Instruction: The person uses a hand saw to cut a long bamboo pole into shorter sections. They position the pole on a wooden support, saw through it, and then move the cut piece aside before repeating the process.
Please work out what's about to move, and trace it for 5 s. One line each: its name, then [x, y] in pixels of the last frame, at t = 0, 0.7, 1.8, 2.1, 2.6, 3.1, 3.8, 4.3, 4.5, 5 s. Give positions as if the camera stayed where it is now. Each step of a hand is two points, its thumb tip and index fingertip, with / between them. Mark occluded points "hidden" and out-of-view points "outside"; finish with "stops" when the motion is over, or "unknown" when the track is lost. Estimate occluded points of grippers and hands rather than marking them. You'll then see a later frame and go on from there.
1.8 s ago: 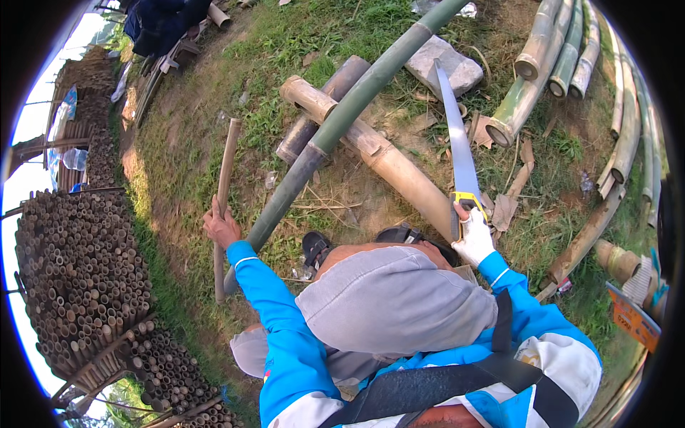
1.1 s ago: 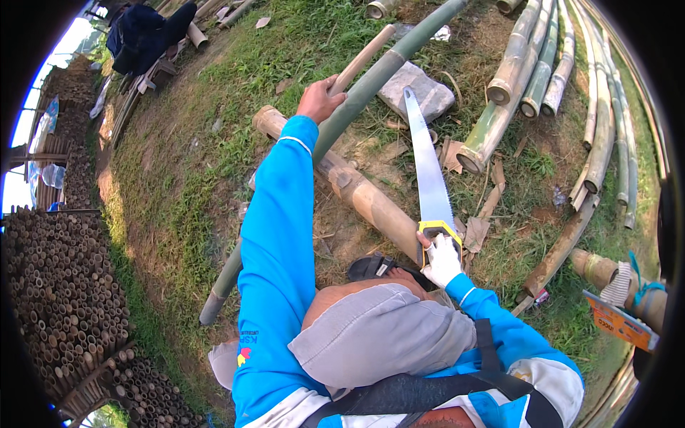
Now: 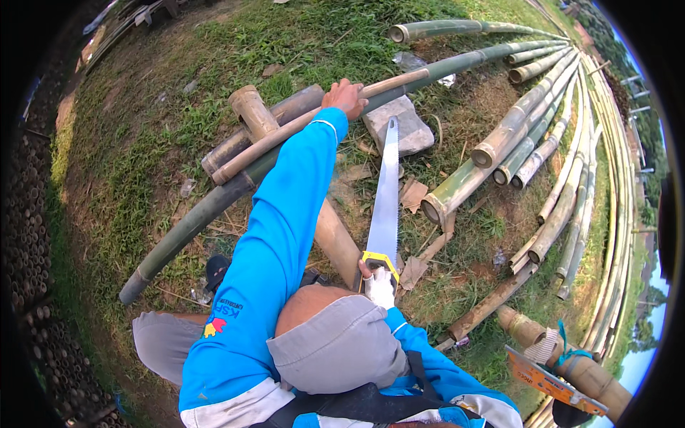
hand saw with yellow and black handle: [385, 209] [383, 208] [388, 212] [385, 211] [386, 211] [388, 212] [416, 227] [310, 213] [285, 205] [280, 194]
thin brown measuring stick: [312, 118] [306, 115] [162, 240] [171, 230] [177, 222] [176, 229] [183, 220] stops
long green bamboo pole: [380, 98] [380, 98] [380, 98] [380, 98] [380, 98] [316, 139] [340, 134] [347, 128] [330, 132] [323, 132]
left hand: [367, 102]/[362, 86] [351, 103]/[352, 84] [169, 247]/[169, 223] [183, 235]/[179, 213] [215, 219]/[206, 190] [233, 201]/[224, 171] [246, 196]/[232, 167] stops
right hand: [361, 291]/[361, 261] [357, 292]/[358, 259] [363, 285]/[366, 256] [359, 287]/[363, 257] [360, 291]/[361, 257] [357, 289]/[364, 258] [419, 296]/[445, 262] [335, 283]/[343, 247] [312, 266]/[310, 227] [305, 257]/[305, 220]

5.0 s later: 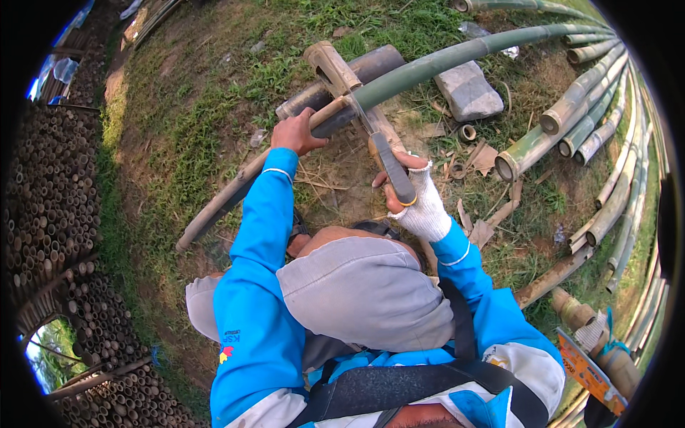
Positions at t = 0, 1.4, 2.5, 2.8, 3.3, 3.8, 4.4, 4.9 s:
hand saw with yellow and black handle: [369, 128] [370, 128] [388, 137] [382, 135] [378, 134] [380, 143] [368, 148] [371, 149]
right hand: [390, 193]/[394, 153] [403, 191]/[408, 156] [418, 206]/[425, 169] [416, 203]/[424, 167] [411, 200]/[416, 166] [410, 215]/[412, 177] [396, 214]/[395, 175] [395, 219]/[398, 183]

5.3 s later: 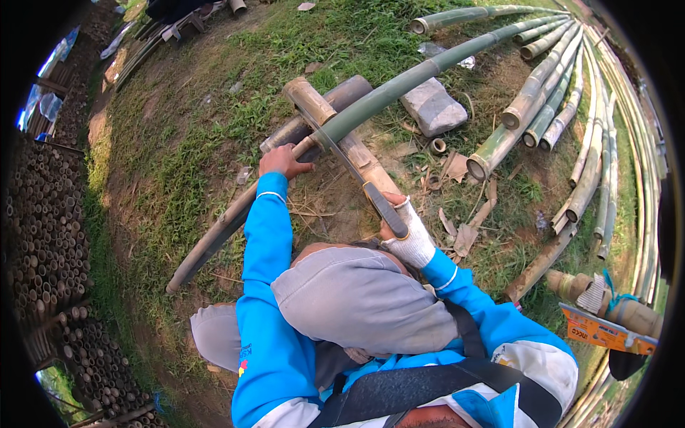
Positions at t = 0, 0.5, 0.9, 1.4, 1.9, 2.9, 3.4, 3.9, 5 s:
hand saw with yellow and black handle: [351, 168] [354, 174] [368, 190] [369, 187] [324, 136] [372, 193] [356, 166] [331, 132] [332, 133]
thin brown measuring stick: [241, 203] [240, 203] [238, 210] [245, 195] [287, 148] [287, 152] [253, 177] [235, 199] [237, 200]
long green bamboo pole: [380, 98] [378, 99] [376, 100] [384, 92] [382, 87] [391, 84] [389, 83] [381, 91] [377, 100]
left hand: [313, 168]/[292, 148] [312, 168]/[292, 146] [312, 169]/[291, 149] [308, 170]/[291, 153] [299, 166]/[280, 149] [294, 170]/[282, 148] [294, 167]/[284, 143] [301, 167]/[289, 144] [306, 170]/[291, 145]
right hand: [385, 227]/[383, 193] [387, 233]/[384, 201] [404, 259]/[404, 226] [389, 244]/[389, 214] [344, 183]/[348, 154] [398, 267]/[398, 229] [381, 228]/[383, 193] [347, 178]/[350, 148] [367, 187]/[363, 160]

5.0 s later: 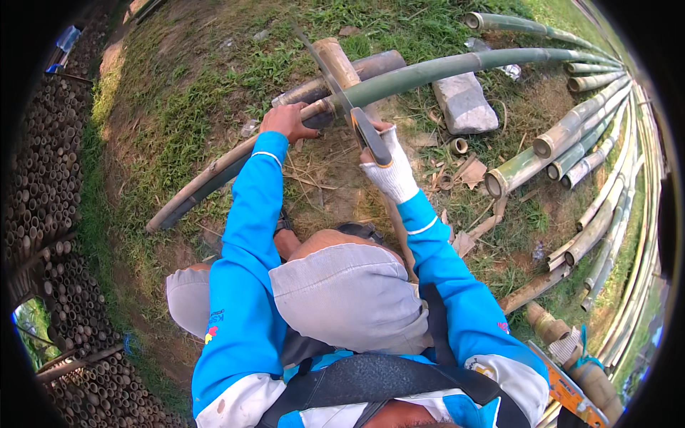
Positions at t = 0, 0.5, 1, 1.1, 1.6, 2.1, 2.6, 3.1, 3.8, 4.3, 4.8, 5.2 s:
hand saw with yellow and black handle: [348, 105] [358, 137] [378, 175] [372, 164] [375, 168] [351, 112] [351, 119] [369, 157] [363, 143] [381, 182] [336, 101] [337, 96]
thin brown measuring stick: [233, 155] [230, 159] [229, 159] [229, 159] [227, 161] [230, 155] [227, 155] [226, 160] [231, 158] [231, 167] [223, 175] [248, 202]
right hand: [373, 170]/[375, 141] [392, 198]/[392, 169] [409, 251]/[411, 225] [404, 231]/[406, 204] [410, 249]/[415, 223] [377, 173]/[380, 147] [374, 179]/[376, 149] [398, 221]/[401, 195] [389, 202]/[393, 176] [412, 256]/[416, 225] [360, 155]/[363, 124] [354, 139]/[357, 105]

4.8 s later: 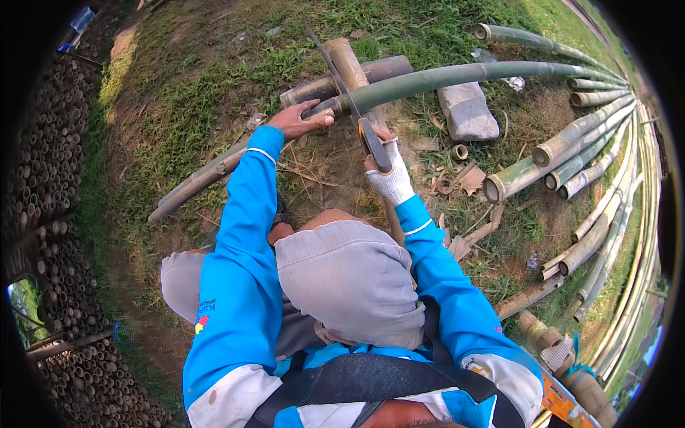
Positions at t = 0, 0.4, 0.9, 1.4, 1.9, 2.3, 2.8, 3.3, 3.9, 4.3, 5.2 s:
hand saw with yellow and black handle: [349, 103] [338, 97] [357, 158] [347, 183] [316, 146] [324, 130] [357, 181] [354, 150] [402, 126] [427, 129] [426, 129]
thin brown measuring stick: [229, 165] [251, 195] stops
long green bamboo pole: [409, 85] [410, 85] [409, 86] [420, 81] [425, 79] [421, 83] [414, 84] [407, 84] [402, 81] [403, 84] [409, 81]
left hand: [330, 124]/[314, 98] [321, 131]/[309, 105] [317, 136]/[306, 110] [321, 131]/[309, 108] [322, 129]/[311, 105] [324, 130]/[313, 104] [318, 133]/[308, 108] [318, 129]/[307, 106] [315, 132]/[304, 106] stops
right hand: [367, 157]/[373, 127] [362, 140]/[369, 108] [405, 235]/[409, 205] [408, 249]/[422, 223] [396, 193]/[400, 167] [388, 171]/[391, 148] [409, 251]/[414, 227] [394, 221]/[399, 195] [373, 190]/[380, 160] [373, 189]/[382, 160] [366, 185]/[376, 156]

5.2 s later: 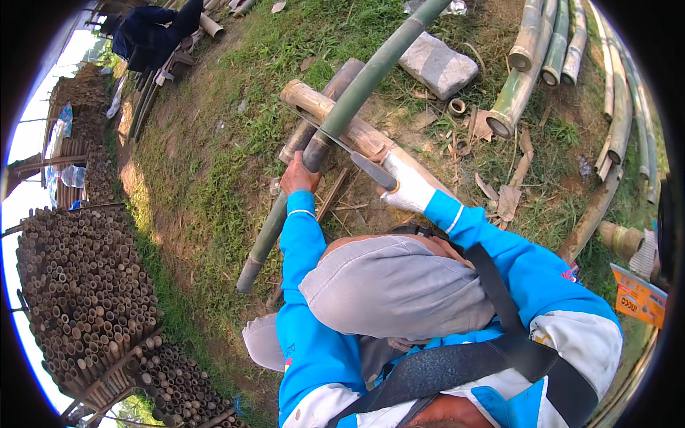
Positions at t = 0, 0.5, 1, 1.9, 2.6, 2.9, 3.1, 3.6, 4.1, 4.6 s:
hand saw with yellow and black handle: [342, 146] [336, 139] [360, 160] [356, 182] [335, 161] [343, 181] stops
thin brown measuring stick: [322, 212] [322, 212] [322, 212] [322, 212] [322, 212] [322, 212] [322, 212] [322, 212] [298, 255] [272, 265]
long green bamboo pole: [369, 77] [367, 80] [367, 81] [387, 58] stops
short green bamboo section: hidden hidden hidden [216, 202] [367, 174] [394, 152] [391, 120] [370, 116] [364, 120] [364, 120]
left hand: [317, 171]/[300, 152] [320, 171]/[302, 151] [320, 173]/[301, 155] [209, 160]/[192, 156] [426, 148]/[406, 111] [421, 173]/[398, 123] [345, 194]/[321, 152] [322, 192]/[298, 158] [306, 267]/[294, 247] [282, 276]/[273, 268]
right hand: [382, 194]/[375, 164] [367, 179]/[362, 150] [404, 213]/[397, 181] [391, 212]/[393, 215] [379, 220]/[373, 192] [395, 153]/[386, 154] [406, 97]/[402, 103] [410, 117]/[413, 115] [397, 186]/[397, 170] [394, 204]/[387, 189]

